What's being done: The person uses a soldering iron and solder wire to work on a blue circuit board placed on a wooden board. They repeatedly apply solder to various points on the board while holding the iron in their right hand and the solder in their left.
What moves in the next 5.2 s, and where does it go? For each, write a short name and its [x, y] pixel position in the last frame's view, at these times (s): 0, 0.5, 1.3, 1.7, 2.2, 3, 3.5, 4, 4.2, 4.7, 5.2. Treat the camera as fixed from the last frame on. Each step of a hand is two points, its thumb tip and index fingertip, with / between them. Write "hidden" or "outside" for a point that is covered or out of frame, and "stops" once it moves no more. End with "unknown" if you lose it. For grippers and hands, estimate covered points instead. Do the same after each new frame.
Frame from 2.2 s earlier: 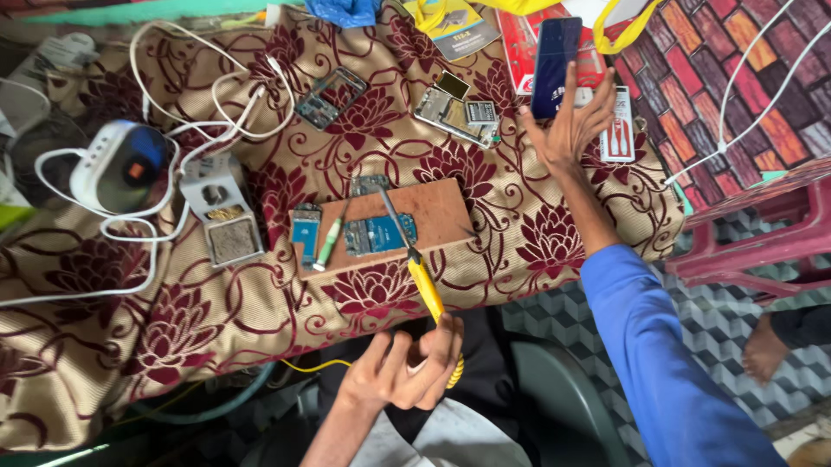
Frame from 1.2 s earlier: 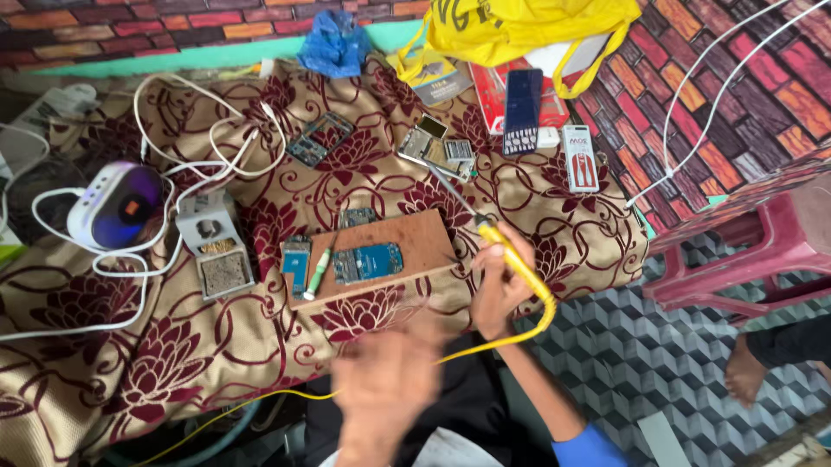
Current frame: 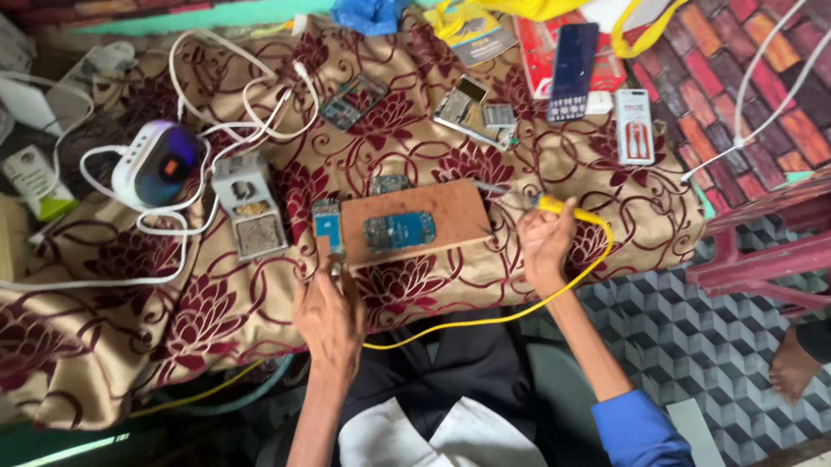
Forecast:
yellow soldering iron: [551, 205] [508, 190] [513, 207] [516, 214] [515, 207] [513, 215] [497, 218] [496, 216] [508, 218] [509, 228] [518, 227]
green and white precision screwdriver: [338, 270] [353, 267] [352, 267] [362, 258] [375, 238] [354, 254] [350, 256] [359, 267] [355, 267] [341, 282] [356, 269]
left hand: [344, 276]/[336, 262] [346, 266]/[341, 264] [348, 263]/[337, 273] [357, 259]/[348, 254] [375, 233]/[363, 244] [354, 246]/[344, 254] [342, 252]/[352, 250] [361, 267]/[353, 273] [360, 267]/[346, 264] [330, 280]/[327, 284] [365, 271]/[348, 267]
right hand: [579, 198]/[543, 207] [531, 185]/[493, 190] [534, 200]/[509, 203] [541, 205]/[509, 207] [540, 201]/[511, 206] [537, 204]/[513, 213] [518, 211]/[499, 216] [513, 212]/[493, 216] [532, 217]/[507, 218] [538, 223]/[514, 223] [542, 223]/[518, 225]

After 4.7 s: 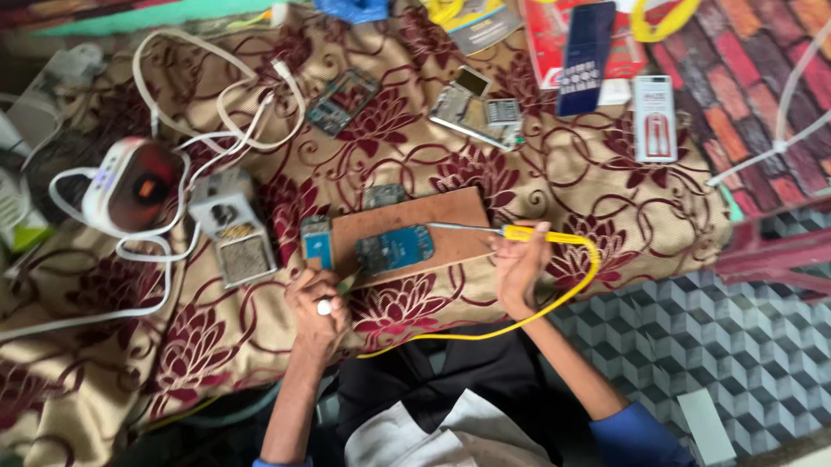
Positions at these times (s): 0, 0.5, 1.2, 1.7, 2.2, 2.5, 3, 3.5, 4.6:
left hand: [326, 287]/[323, 293] [361, 290]/[343, 285] [355, 284]/[341, 283] [352, 288]/[342, 288] [350, 285]/[337, 282] [350, 285]/[337, 282] [348, 286]/[338, 285] [352, 286]/[345, 288] [349, 287]/[337, 285]
right hand: [551, 229]/[524, 227] [555, 232]/[529, 231] [538, 236]/[515, 238] [532, 230]/[519, 237] [526, 228]/[518, 239] [528, 227]/[517, 240] [528, 227]/[516, 237] [528, 226]/[515, 236] [543, 228]/[521, 238]

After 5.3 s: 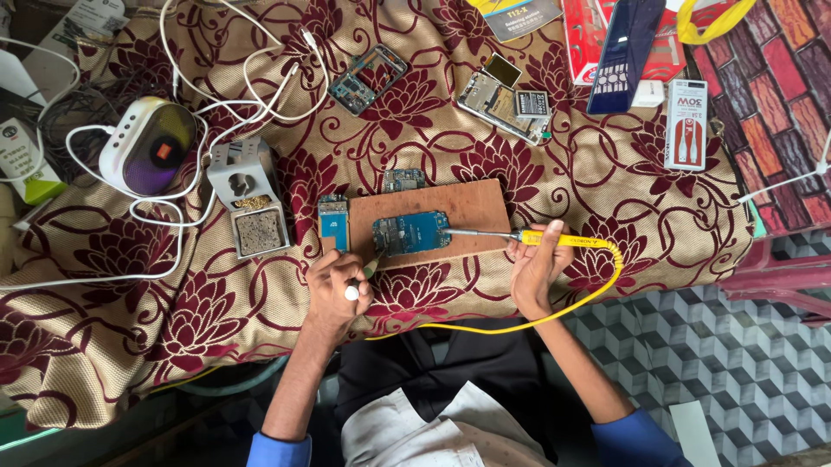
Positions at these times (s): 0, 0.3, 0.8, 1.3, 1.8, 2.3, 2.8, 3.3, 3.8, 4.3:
left hand: [367, 270]/[354, 273] [364, 271]/[354, 272] [368, 271]/[356, 274] [371, 273]/[357, 272] [371, 276]/[356, 271] [368, 275]/[355, 274] [375, 276]/[358, 274] [372, 286]/[357, 278] [360, 288]/[348, 272] [365, 277]/[345, 265]
right hand: [559, 226]/[535, 233] [554, 223]/[533, 232] [549, 223]/[534, 233] [550, 222]/[535, 231] [549, 223]/[533, 233] [562, 222]/[538, 229] [553, 221]/[538, 233] [551, 221]/[539, 233] [549, 223]/[535, 233] [580, 233]/[549, 229]

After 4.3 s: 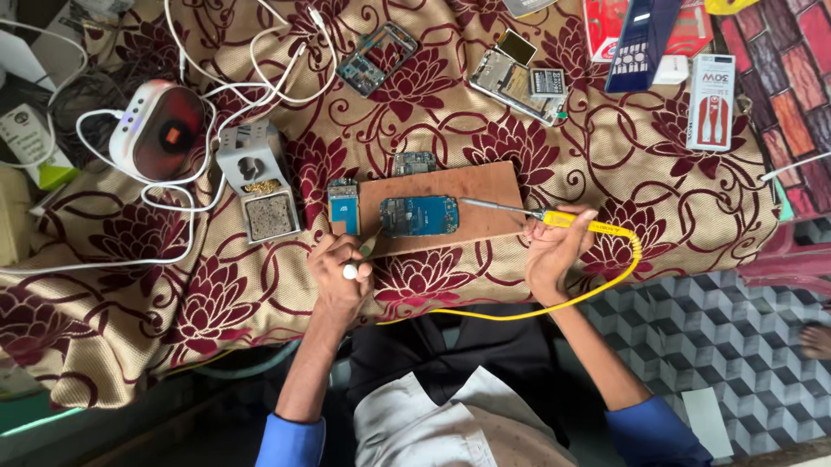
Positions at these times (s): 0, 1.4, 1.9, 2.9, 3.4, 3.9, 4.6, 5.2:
green and white precision screwdriver: [362, 253] [369, 260] [369, 257] [373, 268] [368, 259] stops
left hand: [372, 260]/[351, 249] [378, 270]/[361, 255] stops
right hand: [593, 214]/[561, 210] [572, 207]/[557, 214] [569, 207]/[554, 215] [569, 211]/[556, 215] [570, 208]/[549, 212] [585, 212]/[559, 218] [570, 212]/[548, 219] [564, 211]/[548, 218]

